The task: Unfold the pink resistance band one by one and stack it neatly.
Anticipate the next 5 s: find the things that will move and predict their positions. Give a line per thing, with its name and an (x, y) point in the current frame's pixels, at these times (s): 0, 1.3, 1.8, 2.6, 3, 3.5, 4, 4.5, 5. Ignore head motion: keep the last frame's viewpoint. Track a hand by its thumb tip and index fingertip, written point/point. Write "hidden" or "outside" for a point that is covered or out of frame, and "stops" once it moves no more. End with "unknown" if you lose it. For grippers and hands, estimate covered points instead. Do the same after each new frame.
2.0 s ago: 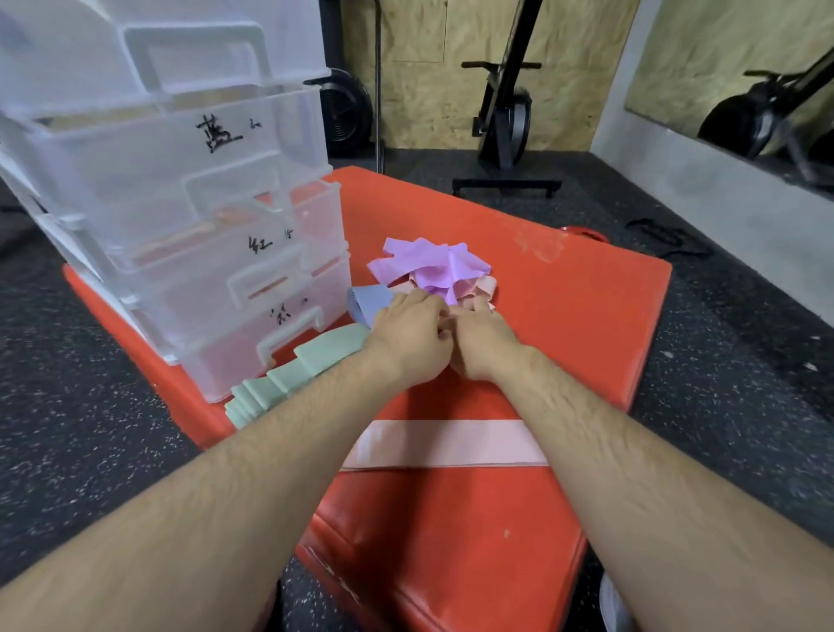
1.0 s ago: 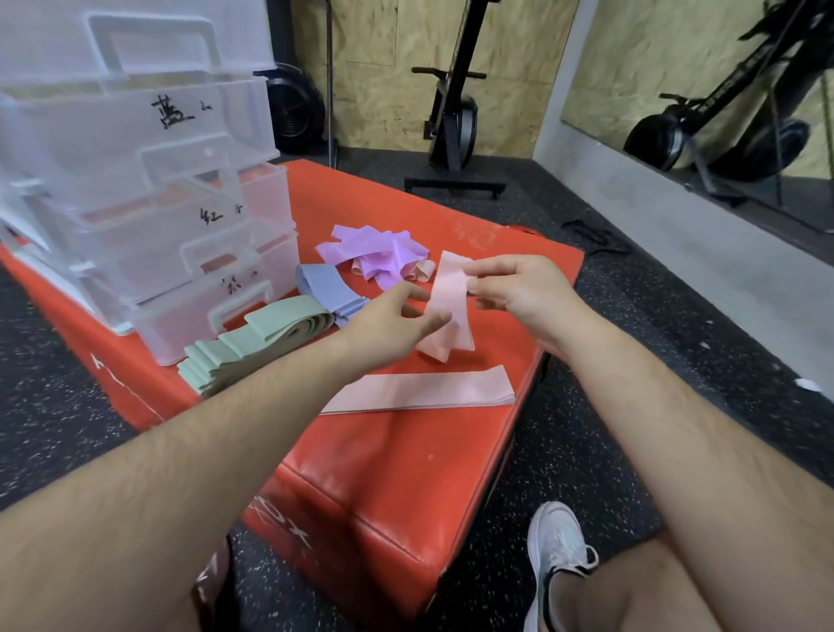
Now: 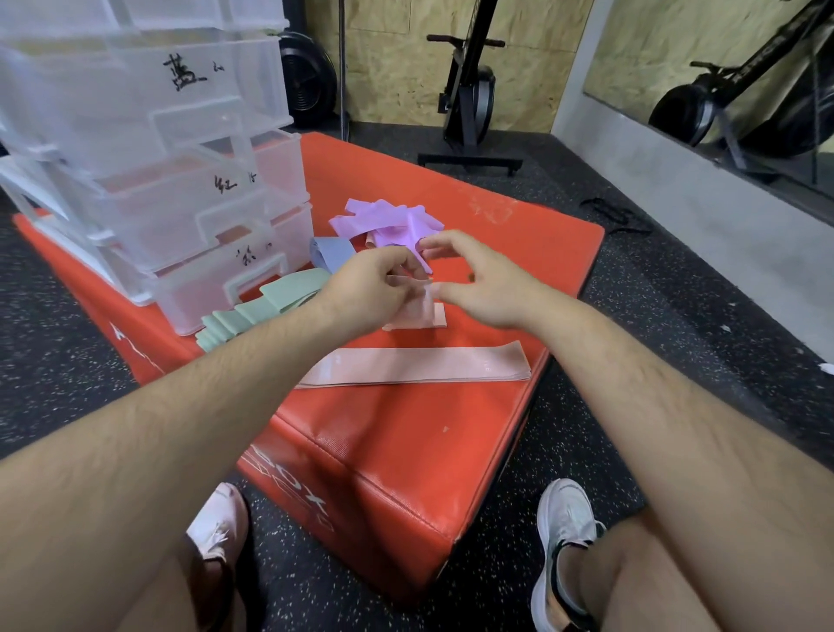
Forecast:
pink resistance band: (417, 304) (394, 302) (417, 344) (413, 361) (422, 361) stops
pink resistance band: (438, 243) (438, 243) (438, 243) (438, 243) (438, 243) (441, 240) (449, 204) (465, 216) (465, 282)
left hand: (415, 285)/(424, 287) (332, 284)/(332, 267) (325, 329)/(324, 314) (312, 351)/(313, 355) (388, 303)/(386, 294) (421, 255)/(424, 248) (422, 250)/(425, 244) (441, 252)/(444, 225) (455, 238)/(450, 251)
right hand: (432, 292)/(420, 257) (460, 321)/(477, 319) (521, 343)/(517, 325) (502, 363)/(504, 357) (465, 305)/(456, 301) (429, 264)/(420, 252) (470, 226)/(452, 192) (494, 201)/(477, 165) (471, 247)/(481, 233)

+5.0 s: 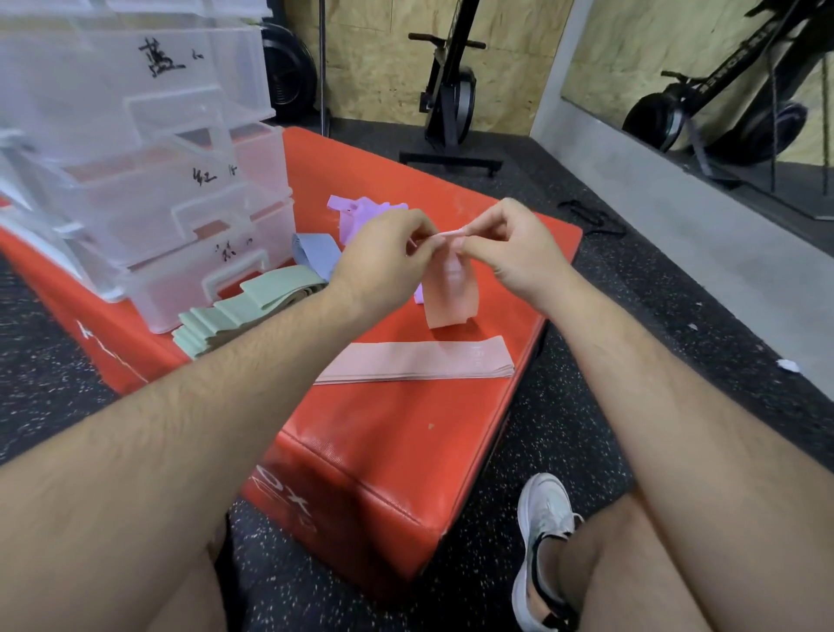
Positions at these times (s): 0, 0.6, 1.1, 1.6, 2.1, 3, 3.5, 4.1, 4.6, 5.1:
pink resistance band: (450, 280) (408, 296) (402, 303) (405, 338) (405, 366) (375, 359) (373, 360) (480, 361) (418, 362) (394, 357)
stack of pink resistance bands: (412, 362) (412, 362) (412, 362) (412, 362) (412, 362) (370, 358) (368, 360) (471, 362) (416, 365) (392, 362)
left hand: (441, 236)/(436, 249) (375, 250)/(364, 255) (307, 255)/(299, 261) (297, 304)/(282, 321) (294, 347)/(281, 341) (462, 377)/(468, 351) (463, 372)/(462, 360) (473, 325)/(477, 332) (419, 308)/(416, 309) (354, 337)/(352, 330)
right hand: (456, 246)/(467, 232) (405, 310)/(426, 306) (486, 330)/(488, 320) (511, 331)/(508, 338) (499, 349)/(500, 345) (479, 383)/(463, 342) (488, 362)/(498, 357) (527, 336)/(540, 338) (405, 327)/(415, 329) (436, 351)/(426, 337)

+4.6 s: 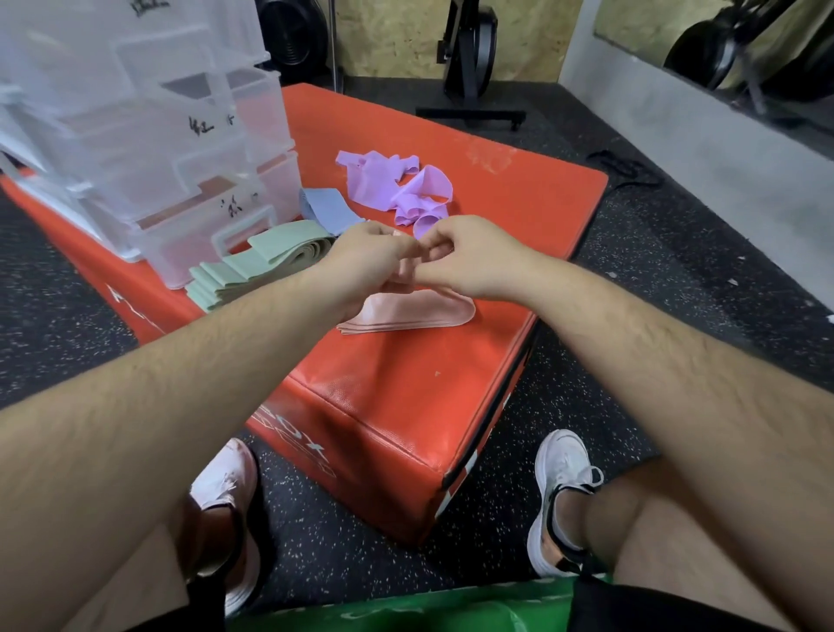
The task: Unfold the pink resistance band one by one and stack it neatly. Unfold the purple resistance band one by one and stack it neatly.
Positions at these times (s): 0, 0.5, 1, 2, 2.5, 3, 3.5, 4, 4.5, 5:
pink resistance band: (414, 302) (399, 301) (407, 297) (517, 195) (495, 205) (492, 217) stops
stack of pink resistance bands: (414, 308) (392, 309) (402, 299) (543, 163) (518, 164) (484, 213) stops
purple resistance band: (422, 214) (422, 214) (422, 214) (422, 214) (422, 214) (422, 214) (431, 256) (447, 340) (409, 306) (400, 294)
left hand: (422, 255)/(419, 256) (359, 288)/(358, 281) (392, 284)/(394, 249) (506, 220)/(506, 184) (493, 229)/(488, 218) (415, 264)/(416, 246) (451, 271)/(444, 249) (429, 208)/(412, 221) (396, 247)/(374, 234) (387, 205)/(381, 223)
right hand: (407, 273)/(418, 276) (443, 302)/(434, 288) (441, 291)/(449, 291) (527, 211)/(526, 199) (514, 214)/(502, 207) (449, 261)/(438, 262) (462, 274)/(449, 270) (427, 216)/(432, 221) (403, 194)/(410, 208) (409, 262)/(400, 243)

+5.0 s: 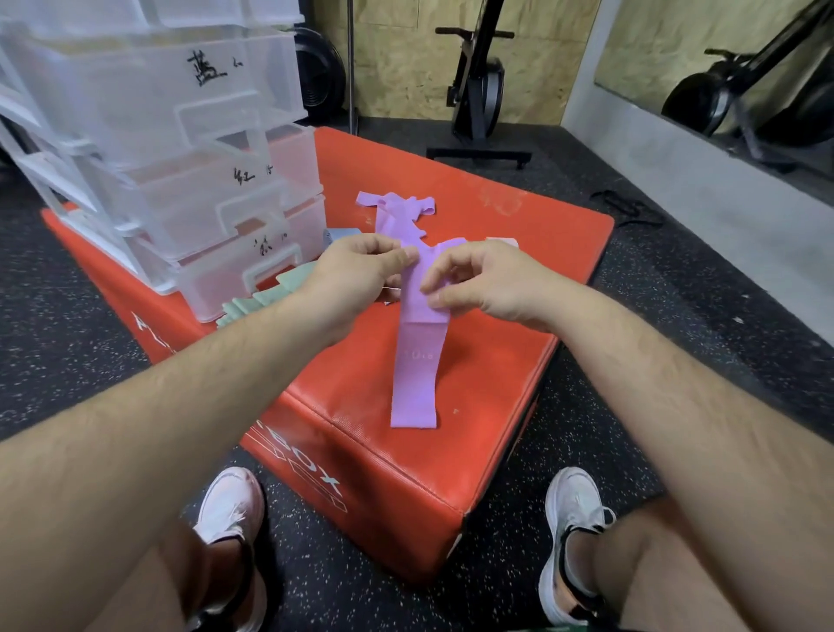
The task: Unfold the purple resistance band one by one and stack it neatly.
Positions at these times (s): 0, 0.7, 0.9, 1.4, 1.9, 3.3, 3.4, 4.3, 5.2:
purple resistance band: (420, 332) (430, 318) (428, 318) (424, 325) (423, 319) (425, 344) stops
purple resistance band: (450, 256) (450, 256) (450, 256) (450, 256) (450, 256) (450, 256) (450, 256) (436, 249) (457, 273)
left hand: (413, 252)/(406, 267) (430, 266)/(424, 272) (420, 255)/(418, 262) (414, 258)/(408, 265) (346, 267)/(343, 276) (320, 337)/(324, 340) (327, 334)/(329, 337) (414, 267)/(419, 260) (466, 244)/(466, 242)
right hand: (432, 305)/(425, 288) (445, 274)/(437, 270) (435, 268)/(434, 257) (407, 286)/(423, 297) (447, 347)/(454, 337) (517, 344)/(517, 346) (511, 338)/(510, 341) (445, 258)/(448, 259) (498, 230)/(482, 230)

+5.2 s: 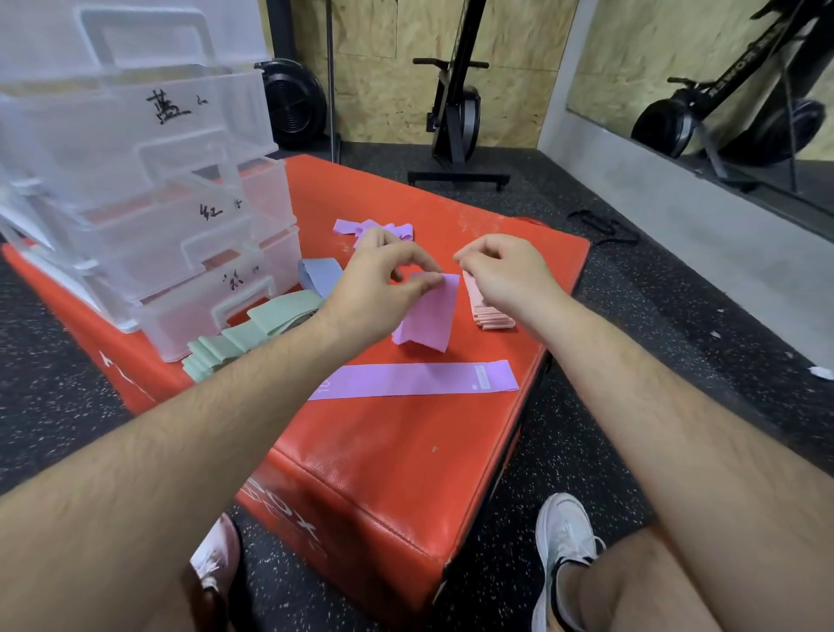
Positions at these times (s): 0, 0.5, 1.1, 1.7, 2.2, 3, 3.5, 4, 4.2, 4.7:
purple resistance band: (427, 310) (412, 328) (385, 326) (380, 324) (390, 305) (409, 343) (403, 342) (404, 374) stops
left hand: (438, 277)/(438, 276) (415, 259)/(415, 269) (377, 271)/(373, 265) (352, 275)/(348, 281) (303, 261)/(299, 270) (303, 328)/(298, 339) (299, 333)/(293, 342) (306, 364)/(291, 356) (299, 368)/(295, 365) (301, 369)/(297, 374)
right hand: (472, 261)/(456, 261) (415, 299)/(421, 290) (382, 310)/(373, 300) (368, 316)/(380, 308) (441, 333)/(460, 322) (513, 337)/(503, 325) (515, 344)/(502, 323) (509, 378)/(502, 370) (507, 381)/(501, 372) (499, 373)/(494, 372)

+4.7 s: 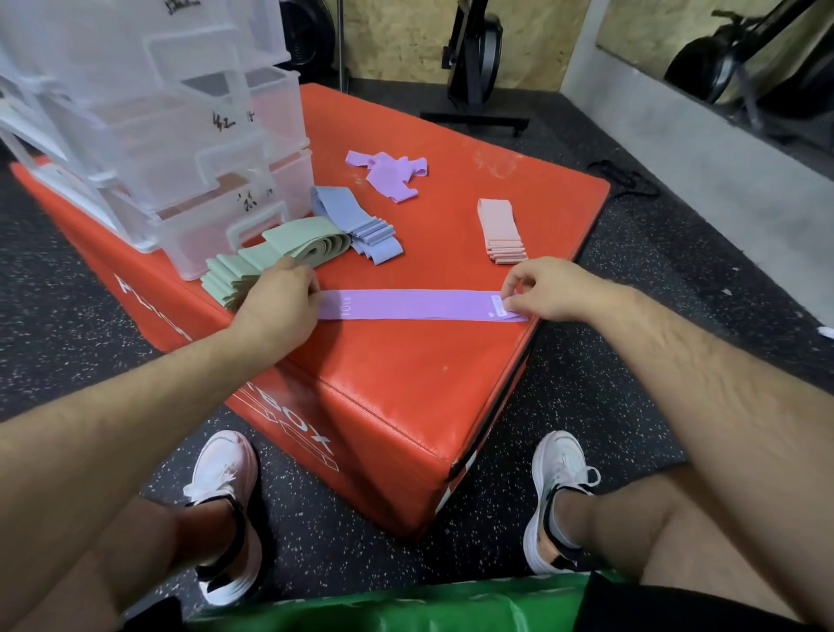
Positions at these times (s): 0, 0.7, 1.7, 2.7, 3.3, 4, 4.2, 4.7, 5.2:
purple resistance band: (392, 182) (392, 182) (450, 221) (423, 244) stops
purple resistance band: (384, 164) (384, 164) (384, 164) (410, 165) (424, 183) (489, 148) (452, 242) (432, 308) (422, 299)
left hand: (317, 292)/(313, 297) (400, 191)/(400, 180) (446, 205)/(443, 209) (392, 196)/(398, 199) (439, 161)/(448, 161) outside (443, 129)/(428, 131) (399, 240)/(387, 239) (317, 247)/(307, 249)
right hand: (510, 304)/(506, 303) (418, 200)/(419, 168) (472, 221)/(472, 197) (448, 232)/(441, 196) (452, 186)/(456, 152) outside/(468, 4) (425, 162)/(432, 177) (391, 262)/(400, 267) (485, 325)/(481, 314)

